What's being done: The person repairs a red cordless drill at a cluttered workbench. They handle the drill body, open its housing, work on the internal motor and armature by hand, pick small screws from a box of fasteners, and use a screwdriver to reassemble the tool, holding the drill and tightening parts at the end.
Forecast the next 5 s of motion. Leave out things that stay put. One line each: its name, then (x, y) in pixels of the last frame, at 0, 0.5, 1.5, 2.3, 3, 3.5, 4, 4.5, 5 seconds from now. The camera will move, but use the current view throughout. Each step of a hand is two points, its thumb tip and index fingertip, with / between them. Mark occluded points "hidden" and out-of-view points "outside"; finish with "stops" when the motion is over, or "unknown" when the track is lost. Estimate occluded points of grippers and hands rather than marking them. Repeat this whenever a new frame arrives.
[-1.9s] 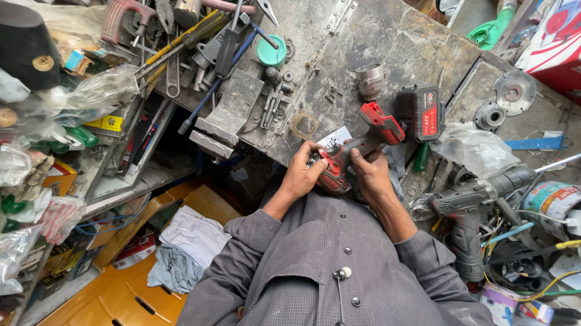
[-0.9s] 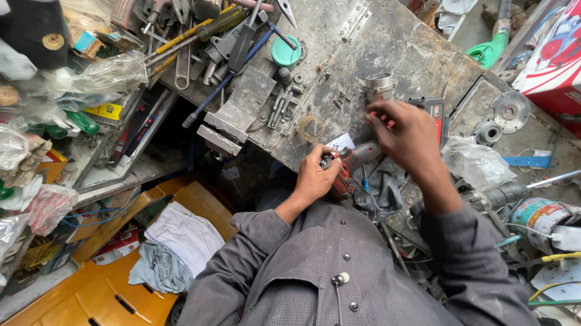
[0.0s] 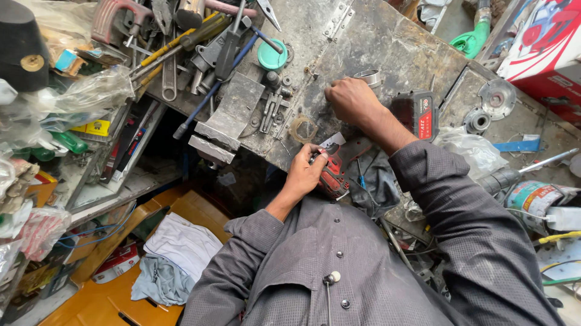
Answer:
red cordless drill: (350, 154) (346, 140) (336, 140) (355, 145) (358, 144) (359, 142) (366, 143) (371, 141) (373, 144)
small blue screwdriver: (362, 178) (362, 178) (362, 178) (363, 169) (360, 175) (354, 165) (356, 168) (360, 172) (361, 176)
left hand: (326, 152)/(324, 150) (323, 138)/(326, 139) (312, 143)/(316, 143) (325, 154)/(326, 152) (333, 157)/(330, 152) (335, 155)/(331, 150) (343, 159)/(337, 150) (350, 160)/(344, 151) (355, 163)/(349, 153)
right hand: (333, 98)/(332, 97) (349, 137)/(346, 131) (315, 142)/(322, 129) (366, 175)/(376, 175) (369, 180)/(372, 166) (368, 172)/(370, 161) (368, 168)/(377, 173) (369, 173)/(378, 173) (371, 175)/(376, 181)

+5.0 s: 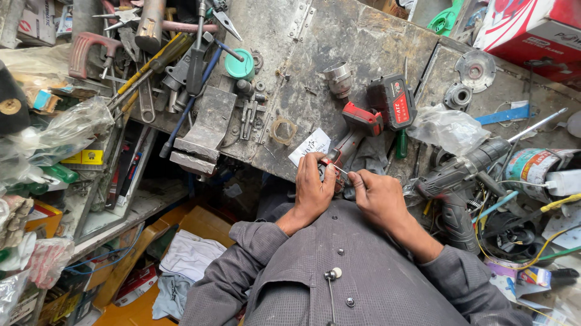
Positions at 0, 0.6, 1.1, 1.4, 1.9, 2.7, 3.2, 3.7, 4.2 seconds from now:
red cordless drill: (347, 146) (345, 144) (345, 142) (343, 141) (329, 144) (327, 149) (331, 148) (334, 146) (334, 135)
small blue screwdriver: (347, 174) (347, 171) (344, 169) (348, 171) (343, 171) (332, 174) (346, 176) (339, 172) (331, 160)
left hand: (331, 166)/(324, 157) (331, 166)/(324, 157) (332, 166)/(325, 157) (332, 167)/(324, 159) (330, 177)/(314, 160) (329, 179)/(312, 164) (331, 181)/(316, 164) (333, 178)/(318, 160) (327, 166)/(314, 150)
right hand: (350, 175)/(355, 181) (352, 170)/(347, 181) (347, 175)/(352, 171) (355, 166)/(350, 174) (343, 170)/(345, 163) (337, 183)/(334, 172) (344, 172)/(345, 177) (343, 174)/(346, 173) (336, 167)/(335, 162)

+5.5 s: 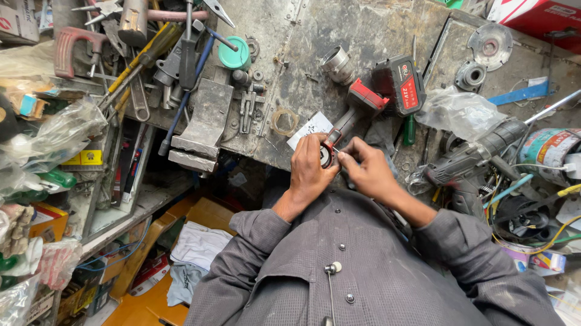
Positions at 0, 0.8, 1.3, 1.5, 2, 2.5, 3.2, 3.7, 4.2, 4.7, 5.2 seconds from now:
red cordless drill: (346, 123) (333, 126) (329, 123) (334, 125) (335, 122) (340, 126) (350, 147) (367, 164) (373, 172) (380, 170) (380, 174)
small blue screwdriver: (340, 154) (331, 154) (331, 151) (345, 158) (329, 150) (335, 154) (369, 169) (365, 164) (361, 157) (368, 157) (369, 160)
left hand: (337, 158)/(325, 139) (328, 155)/(314, 139) (322, 155)/(311, 137) (326, 158)/(313, 139) (327, 154)/(315, 135) (331, 161)/(319, 142) (321, 177)/(315, 159) (341, 195)/(332, 169) (341, 197)/(335, 176) (347, 199)/(341, 176) (349, 200)/(342, 177)
right hand: (340, 153)/(345, 157) (330, 156)/(336, 153) (337, 147)/(336, 155) (340, 151)/(343, 157) (330, 154)/(339, 155) (337, 153)/(344, 160) (353, 167)/(352, 153) (346, 184)/(345, 168) (377, 184)/(350, 152) (380, 171)/(364, 152) (372, 180)/(363, 155)

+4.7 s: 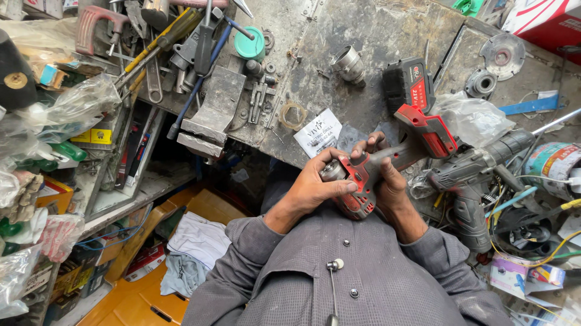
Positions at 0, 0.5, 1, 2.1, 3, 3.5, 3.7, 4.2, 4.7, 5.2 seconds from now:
red cordless drill: (386, 160) (386, 164) (389, 165) (361, 143) (338, 134) (325, 126) (322, 122) (317, 123) (320, 125) (318, 130)
small blue screwdriver: (376, 145) (376, 148) (377, 149) hidden (375, 133) (356, 120) (355, 124) (351, 139) stops
left hand: (351, 187)/(347, 164) (353, 187)/(348, 165) (355, 192)/(352, 166) (345, 173)/(339, 144) (336, 141)/(338, 131) (333, 127)/(329, 121) (329, 127)/(324, 119) (324, 139)/(321, 124) (317, 145)/(312, 128) (305, 151)/(304, 137)
right hand: (387, 160)/(371, 143) (378, 169)/(370, 145) (377, 167)/(373, 151) (373, 146)/(363, 132) (355, 131)/(358, 117) (364, 146)/(364, 118) (361, 148)/(362, 124) (403, 190)/(412, 179) (487, 264)/(495, 263) (489, 236)/(505, 245)

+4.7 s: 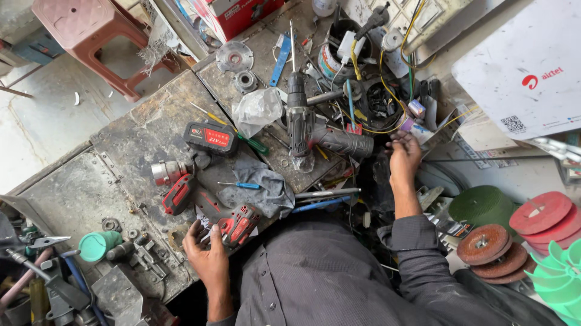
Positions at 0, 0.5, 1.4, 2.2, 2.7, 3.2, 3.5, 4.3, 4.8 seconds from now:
red cordless drill: (211, 207) (212, 212) (202, 218) (194, 203) stops
small blue screwdriver: (243, 186) (243, 186) (243, 186) (243, 186) (243, 186) (243, 186) (243, 186) (221, 173) (219, 171)
round black tin of fasteners: (383, 104) (383, 104) (389, 148) (390, 173) (240, 222) (181, 260) (180, 253) (183, 234) (178, 241)
black and red battery pack: (211, 138) (211, 138) (211, 138) (211, 138) (211, 138) (195, 137) (197, 122) (198, 111) (198, 111)
left hand: (213, 226)/(199, 221) (212, 240)/(201, 234) (214, 236)/(202, 229) (266, 220)/(256, 202) (226, 222)/(222, 201) (164, 268)/(161, 250) (160, 266)/(159, 248) (165, 244)/(163, 227) (159, 253)/(159, 235)
right hand: (398, 134)/(400, 128) (372, 123)/(385, 115) (386, 167)/(392, 167) (388, 202)/(398, 203) (276, 229)/(264, 228) (193, 158)/(174, 115) (194, 142)/(180, 103) (211, 179)/(207, 168) (209, 178)/(208, 167)

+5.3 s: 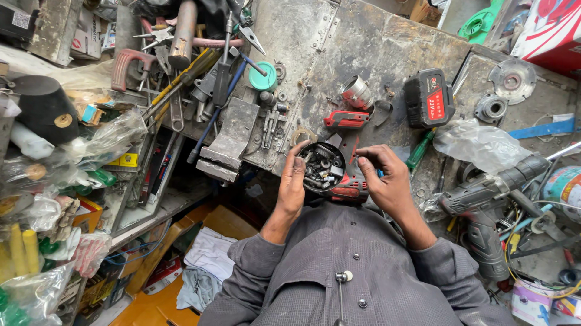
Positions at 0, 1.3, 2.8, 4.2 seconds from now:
round black tin of fasteners: (320, 167) (340, 175) (350, 187) (353, 180)
left hand: (301, 158)/(309, 142) (317, 170)/(329, 150) (328, 179)/(343, 160) (338, 182)/(351, 161)
right hand: (362, 160)/(361, 155) (345, 193)/(345, 183) (356, 192)/(360, 181) (347, 191)/(352, 184)

